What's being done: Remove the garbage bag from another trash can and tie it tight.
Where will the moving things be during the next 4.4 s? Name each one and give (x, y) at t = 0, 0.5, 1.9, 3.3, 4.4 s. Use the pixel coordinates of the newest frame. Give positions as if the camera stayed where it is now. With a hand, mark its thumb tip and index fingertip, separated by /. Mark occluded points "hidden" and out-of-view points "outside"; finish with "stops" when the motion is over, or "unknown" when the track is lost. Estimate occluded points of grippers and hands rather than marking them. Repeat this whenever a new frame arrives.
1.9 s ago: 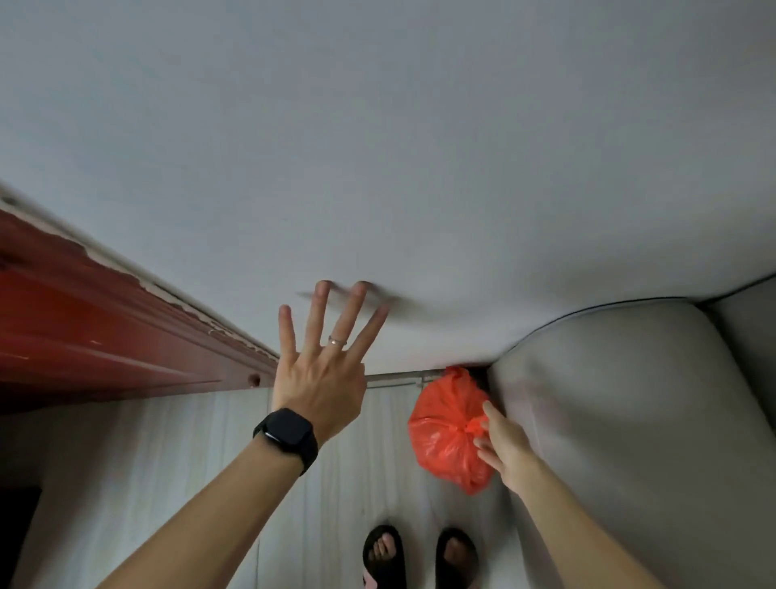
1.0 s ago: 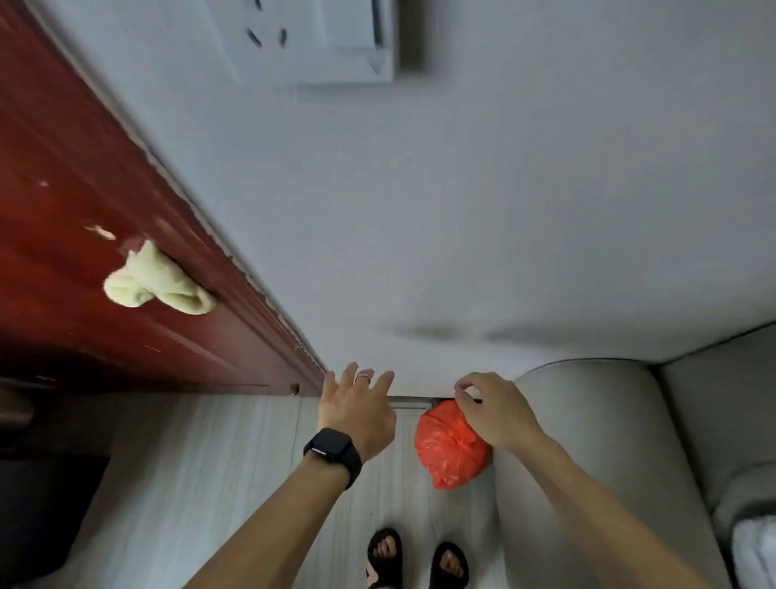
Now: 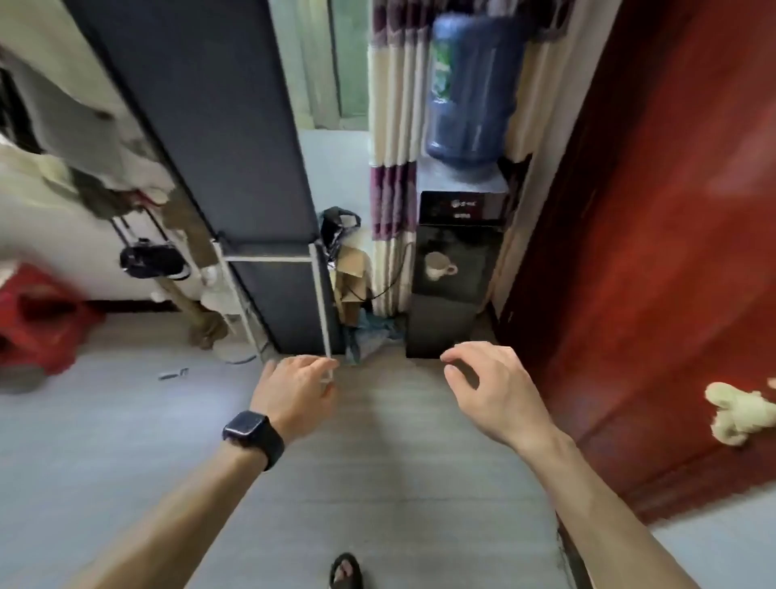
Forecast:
left hand: (333, 385)/(338, 366) outside unknown
right hand: (451, 370)/(442, 364) outside outside unknown

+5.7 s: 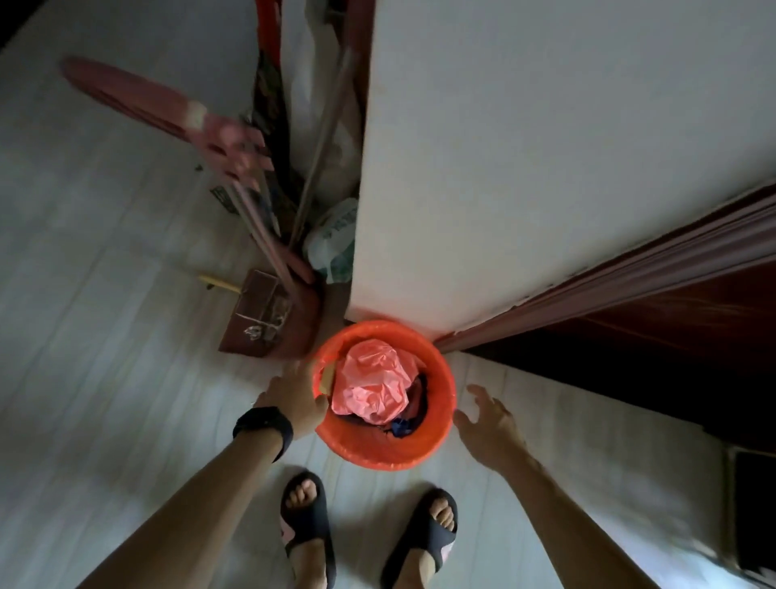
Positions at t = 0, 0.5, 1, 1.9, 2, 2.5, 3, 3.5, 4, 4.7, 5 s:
red garbage bag with pink and dark trash: (383, 395) (380, 398) (382, 400) (377, 450) (375, 443) (371, 446) (368, 460) (381, 516) (379, 531) (379, 496) (383, 534)
left hand: (327, 391)/(323, 358) (322, 333)/(331, 345) (339, 353)/(339, 353) (323, 420)/(318, 412) (303, 408)/(299, 401) (316, 423)/(312, 424) (314, 433)/(310, 431) (371, 450)/(354, 439) (386, 451)/(400, 449) (319, 423)/(312, 389) (321, 428)/(305, 391)
right hand: (455, 409)/(466, 385) (442, 366)/(425, 382) (441, 354)/(441, 358) (436, 450)/(450, 428) (436, 448)/(466, 425) (435, 440)/(437, 451) (436, 454)/(444, 456) (451, 431)/(456, 429) (406, 447)/(405, 449) (427, 419)/(424, 412) (477, 409)/(463, 384)

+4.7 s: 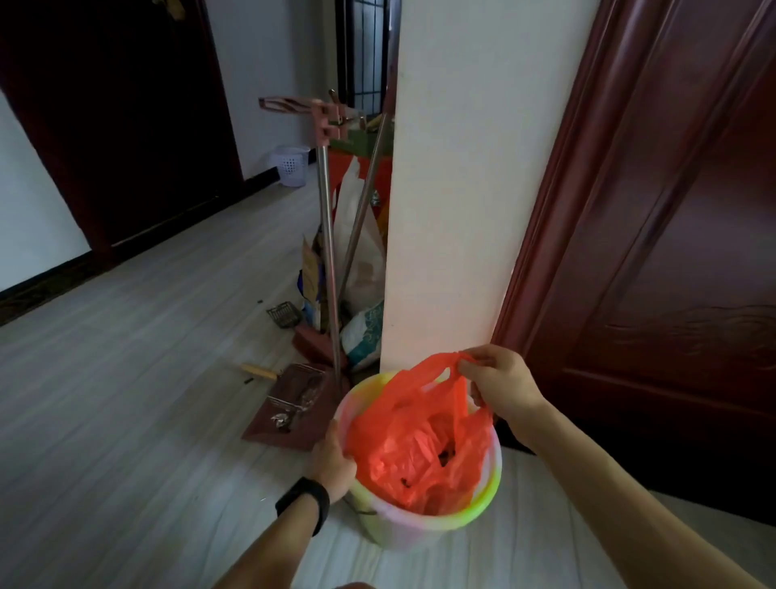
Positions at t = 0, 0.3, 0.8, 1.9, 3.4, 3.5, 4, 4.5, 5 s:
red garbage bag with pink and dark trash: (420, 443) (424, 404) (521, 349) outside outside outside outside outside (636, 586)
left hand: (348, 450)/(342, 417) (349, 459)/(334, 423) (417, 368)/(414, 343) (717, 500)/(735, 462) (690, 530)/(649, 457) (671, 558)/(629, 473) (596, 489)/(613, 521) (630, 527)/(624, 528) (606, 508)/(612, 546)
right hand: (462, 364)/(458, 364) (492, 262)/(478, 258) (688, 168)/(665, 160) outside (714, 571)/(694, 563) (709, 570)/(691, 558) outside/(692, 580) outside/(696, 585) (722, 559)/(690, 580)

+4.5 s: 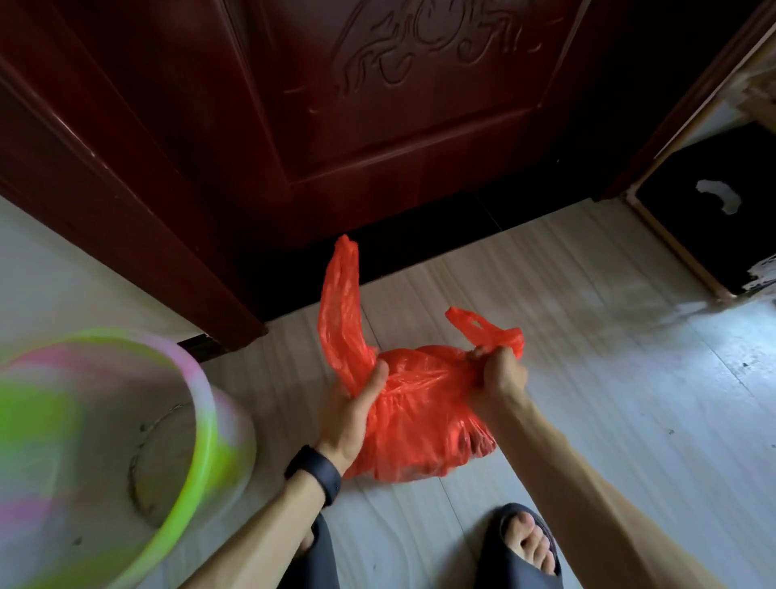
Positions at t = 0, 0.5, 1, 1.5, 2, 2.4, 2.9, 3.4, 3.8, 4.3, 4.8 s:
red garbage bag with pink and dark trash: (418, 415) (417, 407) (414, 422) (408, 435) (418, 444) (422, 444) (421, 450) (417, 452) (417, 452) (414, 439) (414, 423)
left hand: (386, 362)/(391, 354) (373, 341)/(391, 376) (349, 344)/(365, 362) (372, 344)/(385, 366) (408, 355)/(414, 364) (410, 393)/(427, 374) (416, 387)/(419, 400) (413, 354)/(427, 413) (411, 347)/(403, 333) (366, 361)/(363, 354) (325, 381)/(322, 346)
right hand: (490, 355)/(472, 346) (476, 326)/(458, 365) (448, 339)/(424, 358) (442, 359)/(432, 369) (429, 369)/(414, 378) (431, 333)/(409, 361) (436, 350)/(408, 385) (432, 384)/(428, 379) (425, 375)/(414, 371) (485, 369)/(465, 367) (543, 414)/(550, 410)

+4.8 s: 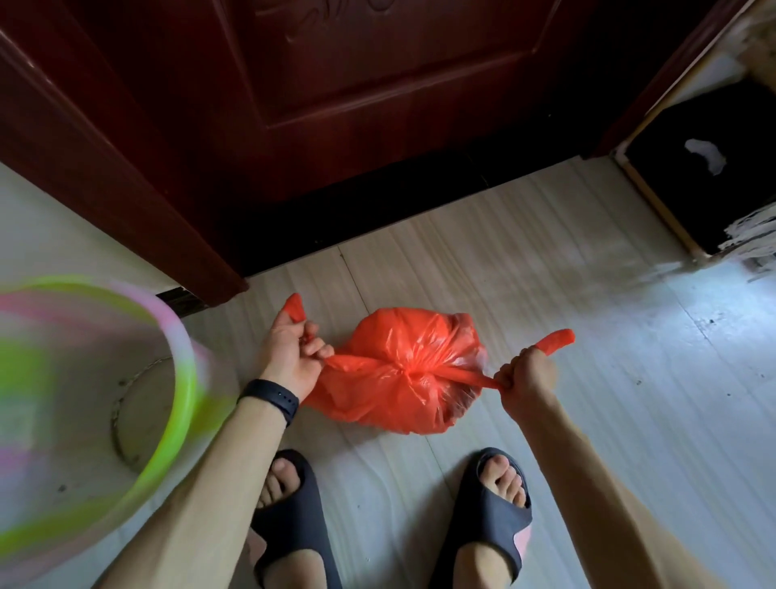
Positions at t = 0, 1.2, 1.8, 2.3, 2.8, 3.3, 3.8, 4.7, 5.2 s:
red garbage bag with pink and dark trash: (398, 374) (396, 362) (400, 361) (400, 375) (396, 390) (400, 399) (404, 391) (393, 379) (398, 369)
left hand: (309, 334)/(306, 299) (367, 335)/(353, 330) (393, 316)/(391, 319) (405, 329)/(409, 322) (416, 342)/(419, 336) (405, 354)/(413, 348) (417, 332)/(422, 331) (351, 338)/(355, 338) (376, 331)/(377, 332)
right hand: (522, 365)/(529, 360) (441, 349)/(430, 349) (424, 311)/(419, 330) (424, 294)/(415, 322) (427, 317)/(418, 327) (430, 349)/(429, 333) (431, 339)/(432, 336) (460, 334)/(461, 348) (470, 333)/(466, 346)

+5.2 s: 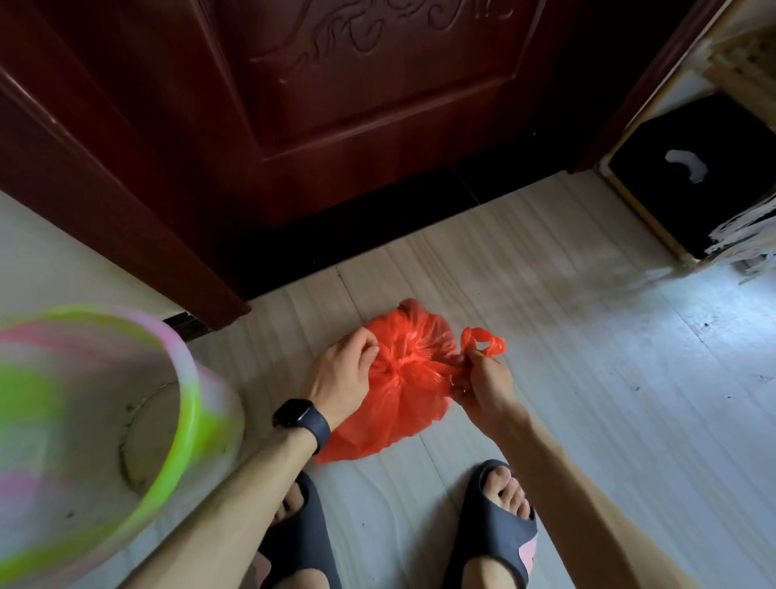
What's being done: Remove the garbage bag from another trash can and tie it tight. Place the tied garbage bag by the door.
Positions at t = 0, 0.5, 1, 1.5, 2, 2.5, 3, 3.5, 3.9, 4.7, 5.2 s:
red garbage bag with pink and dark trash: (394, 383) (400, 400) (410, 401) (421, 393) (397, 355) (401, 338) outside hidden hidden hidden hidden
left hand: (372, 346)/(372, 347) (415, 383)/(404, 333) (418, 418)/(409, 365) (455, 418)/(427, 338) (394, 384)/(404, 314) (399, 378)/(401, 317) (674, 87)/(625, 133) unknown
right hand: (464, 345)/(459, 357) (444, 328)/(435, 346) (454, 338)/(450, 361) (452, 310)/(450, 322) (439, 310)/(451, 316) (436, 319)/(435, 332) outside unknown

